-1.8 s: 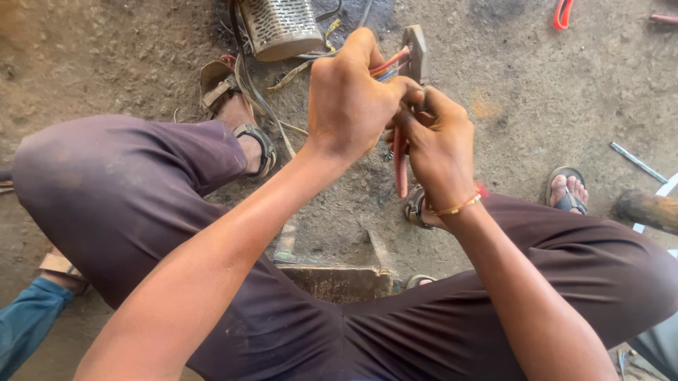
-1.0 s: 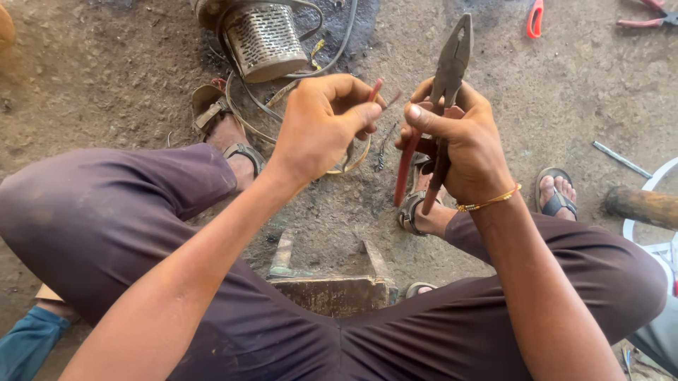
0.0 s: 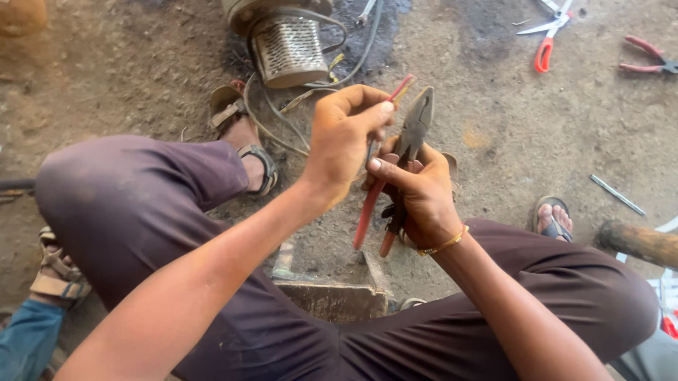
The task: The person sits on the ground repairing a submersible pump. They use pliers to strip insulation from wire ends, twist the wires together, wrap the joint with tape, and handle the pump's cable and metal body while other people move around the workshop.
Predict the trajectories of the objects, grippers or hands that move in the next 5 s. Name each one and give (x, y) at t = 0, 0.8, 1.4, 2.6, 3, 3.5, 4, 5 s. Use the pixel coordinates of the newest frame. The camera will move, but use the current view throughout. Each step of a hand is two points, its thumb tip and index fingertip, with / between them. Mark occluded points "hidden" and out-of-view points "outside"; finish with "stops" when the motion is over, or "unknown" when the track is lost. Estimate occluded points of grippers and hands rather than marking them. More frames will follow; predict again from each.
large red-handled combination pliers: (405, 157) (467, 133) (457, 154) (459, 153) (416, 174) (433, 175) (404, 201) hidden
pump cable with red, yellow and blue wire ends: (389, 104) (400, 138) (374, 105) (361, 88) (362, 104) (384, 95) (361, 97) (394, 71)
left hand: (388, 106)/(393, 109) (403, 145)/(402, 139) (377, 108)/(372, 115) (359, 83)/(351, 91) (359, 101)/(356, 103) (377, 90)/(383, 91) (360, 98)/(355, 100) (403, 69)/(404, 66)
right hand: (373, 162)/(381, 153) (424, 140)/(435, 136) (404, 181)/(424, 157) (402, 168)/(432, 152) (378, 155)/(396, 158) (410, 172)/(426, 159) (381, 167)/(401, 180) unknown

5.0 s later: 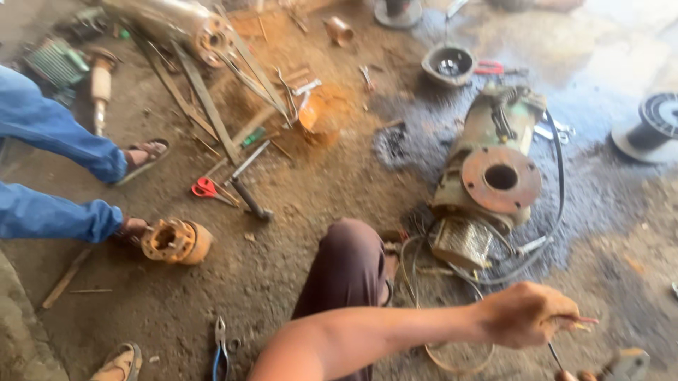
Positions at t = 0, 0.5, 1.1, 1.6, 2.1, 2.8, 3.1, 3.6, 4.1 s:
pump cable with red, yellow and blue wire ends: (570, 323) (565, 341) (560, 363) (581, 379) (573, 372) (568, 371) (566, 370) (564, 372) (572, 372)

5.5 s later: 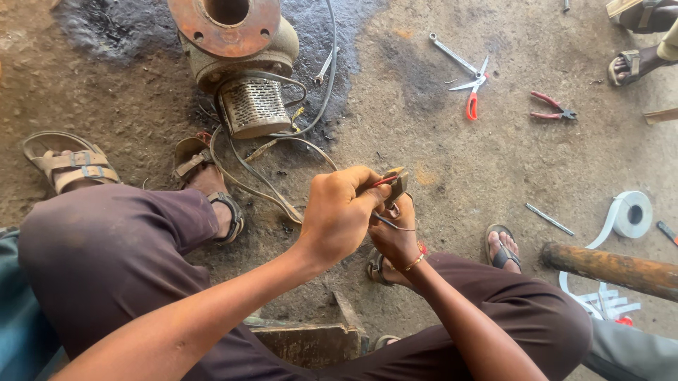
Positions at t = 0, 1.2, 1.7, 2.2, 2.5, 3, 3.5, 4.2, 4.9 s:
large red-handled combination pliers: (396, 190) (394, 196) (391, 201) (392, 197) (395, 197) (404, 206) (399, 208) (399, 202) (377, 228)
pump cable with red, yellow and blue wire ends: (379, 185) (370, 193) (367, 192) (370, 185) (378, 191) (382, 199) (386, 209) (371, 197) (371, 206)
left hand: (386, 186)/(389, 190) (380, 190)/(369, 198) (374, 191)/(361, 199) (370, 190)/(362, 191) (375, 194)/(380, 181) (385, 208)/(392, 200) (398, 220)/(400, 226) (386, 209)/(383, 215) (366, 209)/(357, 211)
right hand: (360, 206)/(363, 190) (367, 220)/(362, 205) (367, 216)/(368, 204) (371, 205)/(372, 198) (362, 208)/(367, 198) (356, 219)/(360, 200) (354, 202)/(363, 190) (365, 214)/(370, 194) (362, 247)/(376, 258)

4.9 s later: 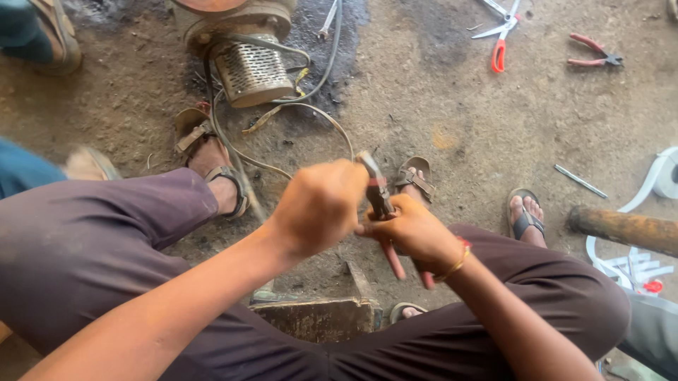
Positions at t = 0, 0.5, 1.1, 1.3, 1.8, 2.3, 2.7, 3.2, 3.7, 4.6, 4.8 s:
large red-handled combination pliers: (381, 206) (432, 196) (390, 188) (394, 184) (397, 185) (400, 174) (469, 147) (495, 161) (490, 171) (446, 164) (425, 178)
pump cable with red, yellow and blue wire ends: (370, 184) (406, 229) (364, 165) (368, 156) (368, 158) (370, 153) (376, 125) (391, 163) (387, 169) (378, 178) (378, 180)
left hand: (364, 188)/(354, 190) (418, 234)/(424, 242) (375, 186)/(363, 167) (382, 188)/(366, 162) (386, 177)/(359, 158) (390, 151)/(356, 156) (406, 158)/(364, 139) (386, 167)/(393, 166) (386, 172)/(389, 175) (380, 191)/(380, 182) (378, 185)/(377, 177)
right hand: (364, 227)/(380, 239) (378, 172)/(416, 156) (372, 208)/(387, 224) (371, 210)/(388, 220) (371, 215)/(394, 213) (379, 193)/(386, 207) (440, 159)/(438, 152) (435, 175)/(441, 164) (430, 185)/(433, 173) (395, 191)/(411, 178) (397, 187)/(402, 175)

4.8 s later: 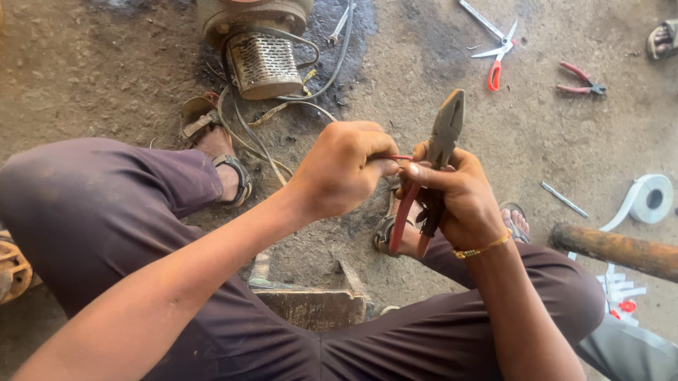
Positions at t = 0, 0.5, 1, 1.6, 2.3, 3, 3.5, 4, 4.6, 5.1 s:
large red-handled combination pliers: (436, 161) (441, 196) (455, 158) (452, 177) (436, 157) (425, 172) (432, 167) (437, 161) (393, 172) (385, 170)
pump cable with red, yellow and blue wire ends: (396, 159) (386, 155) (402, 164) (378, 155) (372, 147) (372, 159) (382, 168) (385, 171) (371, 159) (365, 153)
left hand: (398, 161)/(397, 154) (391, 161)/(392, 165) (396, 167)/(396, 162) (381, 158)/(378, 165) (374, 152)/(371, 153) (374, 164)/(367, 166) (372, 168)/(373, 164) (381, 161)/(380, 165) (370, 142)/(370, 144) (364, 138)/(363, 141)
right hand: (412, 168)/(415, 158) (399, 171)/(423, 175) (412, 171)/(432, 159) (402, 175)/(428, 172) (401, 175)/(416, 155) (394, 174)/(408, 170) (406, 178)/(416, 164) (412, 180)/(417, 156) (383, 194)/(378, 182) (383, 202)/(382, 190)

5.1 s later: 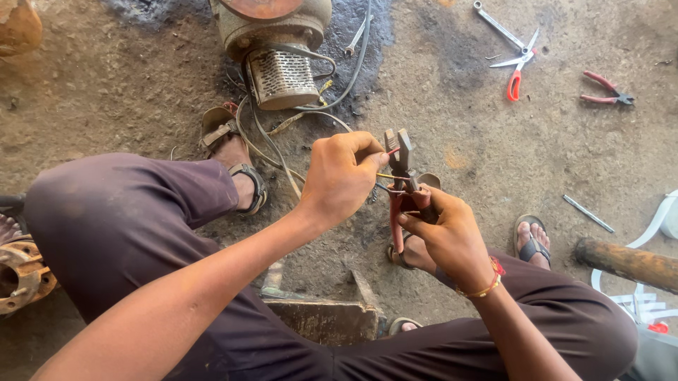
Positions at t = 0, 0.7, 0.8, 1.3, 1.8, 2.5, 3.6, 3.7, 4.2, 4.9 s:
large red-handled combination pliers: (405, 185) (400, 183) (401, 181) (402, 179) (397, 180) (416, 179) (418, 192) (415, 193) (428, 194) (418, 182)
pump cable with red, yellow and blue wire ends: (386, 169) (380, 175) (382, 174) (384, 169) (386, 168) (394, 200) (390, 212) (388, 213) (402, 206) (397, 196)
left hand: (384, 155)/(384, 157) (382, 160)/(384, 155) (383, 160)/(384, 156) (380, 155)/(381, 163) (382, 152)/(381, 154) (402, 184)/(409, 182) (407, 202)/(406, 211) (403, 202)/(401, 211) (404, 216)/(416, 201) (402, 202)/(399, 198)
right hand: (402, 217)/(401, 205) (398, 213)/(402, 187) (400, 211)/(404, 186) (401, 206)/(405, 177) (380, 206)/(397, 203) (400, 174)/(389, 159) (385, 187)/(398, 167) (379, 192)/(393, 165) (382, 187)/(395, 161) (390, 179)/(400, 163)

